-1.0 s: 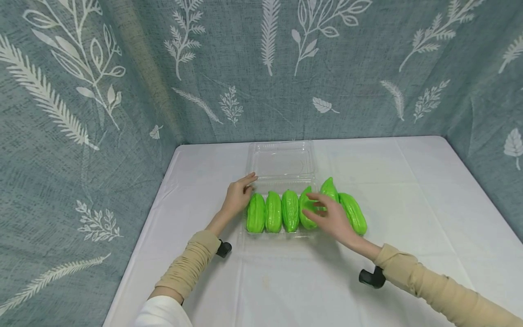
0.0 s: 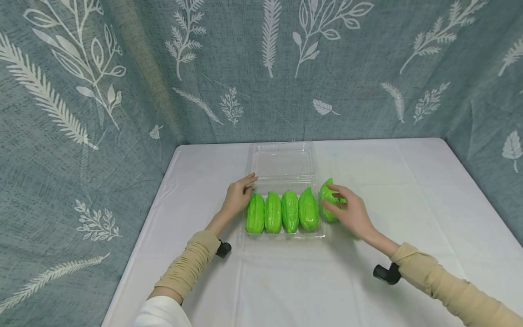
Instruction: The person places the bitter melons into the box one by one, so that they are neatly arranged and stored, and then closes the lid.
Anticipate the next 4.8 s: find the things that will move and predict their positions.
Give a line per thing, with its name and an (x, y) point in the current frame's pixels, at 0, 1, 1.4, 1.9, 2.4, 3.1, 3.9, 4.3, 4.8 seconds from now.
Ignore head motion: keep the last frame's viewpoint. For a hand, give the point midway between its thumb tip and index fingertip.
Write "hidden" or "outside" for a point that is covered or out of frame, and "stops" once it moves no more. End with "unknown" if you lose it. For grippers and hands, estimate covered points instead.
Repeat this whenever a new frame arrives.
green bitter melon: (353, 215) (353, 215) (353, 215) (353, 215) (353, 216) (352, 217) (353, 216) (354, 214) (358, 203)
right hand: (313, 193) (337, 177) (338, 177) (333, 191) (331, 200) (331, 200) (331, 200) (333, 197) (338, 187)

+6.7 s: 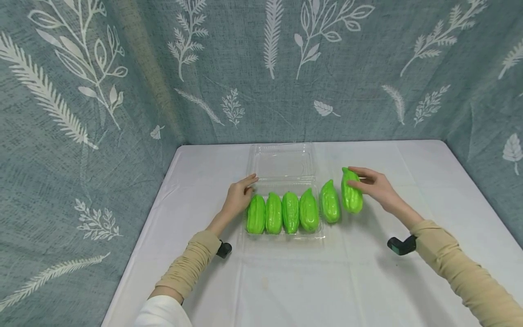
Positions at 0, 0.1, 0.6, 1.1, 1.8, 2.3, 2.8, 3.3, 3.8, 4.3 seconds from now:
green bitter melon: (352, 192) (350, 192) (341, 191) (331, 193) (315, 195) (300, 198) (287, 199) (275, 200) (268, 204) (265, 208)
right hand: (337, 175) (335, 174) (327, 174) (317, 175) (300, 178) (288, 181) (274, 182) (263, 183) (256, 187) (252, 190)

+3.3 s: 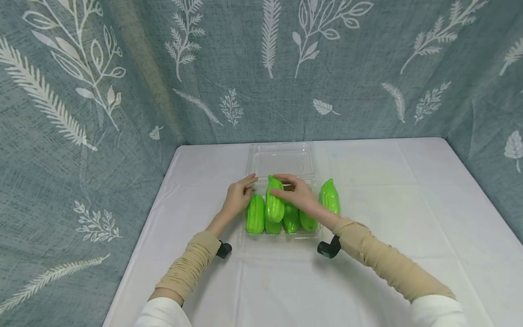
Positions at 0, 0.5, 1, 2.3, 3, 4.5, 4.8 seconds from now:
green bitter melon: (275, 200) (267, 204) (264, 207) (262, 209) (262, 209) (266, 205) (266, 205)
right hand: (262, 183) (255, 187) (251, 190) (251, 193) (253, 192) (290, 170) (298, 167)

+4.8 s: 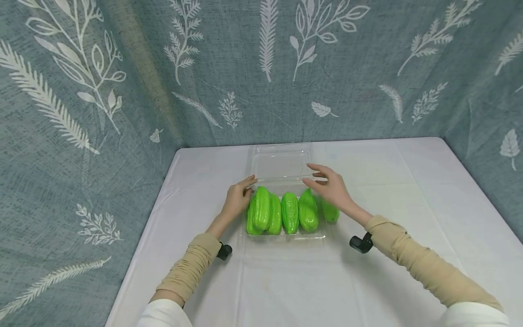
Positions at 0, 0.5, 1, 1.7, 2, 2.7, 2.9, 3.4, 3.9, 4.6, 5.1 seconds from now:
green bitter melon: (330, 205) (330, 205) (330, 205) (329, 202) (329, 202) (329, 202) (330, 203) (333, 197) (340, 186) (350, 178) (346, 180)
right hand: (294, 173) (314, 169) (315, 179) (312, 186) (312, 185) (312, 186) (313, 186) (319, 180) (327, 169) (337, 160) (334, 163)

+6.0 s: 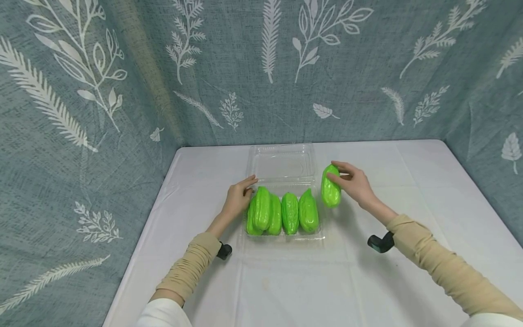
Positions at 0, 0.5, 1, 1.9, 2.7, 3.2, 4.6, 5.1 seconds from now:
green bitter melon: (331, 186) (323, 190) (313, 194) (301, 203) (296, 208) stops
left hand: (245, 183) (245, 184) (245, 184) (245, 184) (244, 184) (245, 183) (243, 179) (230, 171)
right hand: (318, 168) (311, 171) (301, 175) (290, 184) (283, 190) (285, 189) (306, 174) (311, 171)

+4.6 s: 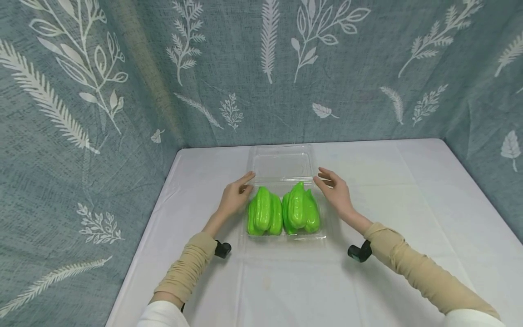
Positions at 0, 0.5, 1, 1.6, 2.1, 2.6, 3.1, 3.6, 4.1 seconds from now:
green bitter melon: (262, 209) (262, 209) (262, 209) (262, 209) (262, 209) (267, 203) (280, 190) stops
green bitter melon: (297, 206) (297, 206) (297, 206) (297, 206) (297, 206) (301, 200) (312, 187) stops
clear plastic hinged box: (284, 210) (284, 210) (283, 210) (284, 209) (284, 211) (288, 204) (297, 191) stops
left hand: (244, 179) (231, 171) (237, 173) (237, 173) (234, 186) (244, 180) (253, 169) (248, 185) (255, 214)
right hand: (306, 173) (311, 171) (305, 176) (308, 167) (309, 181) (311, 181) (327, 195) (326, 214) (326, 215)

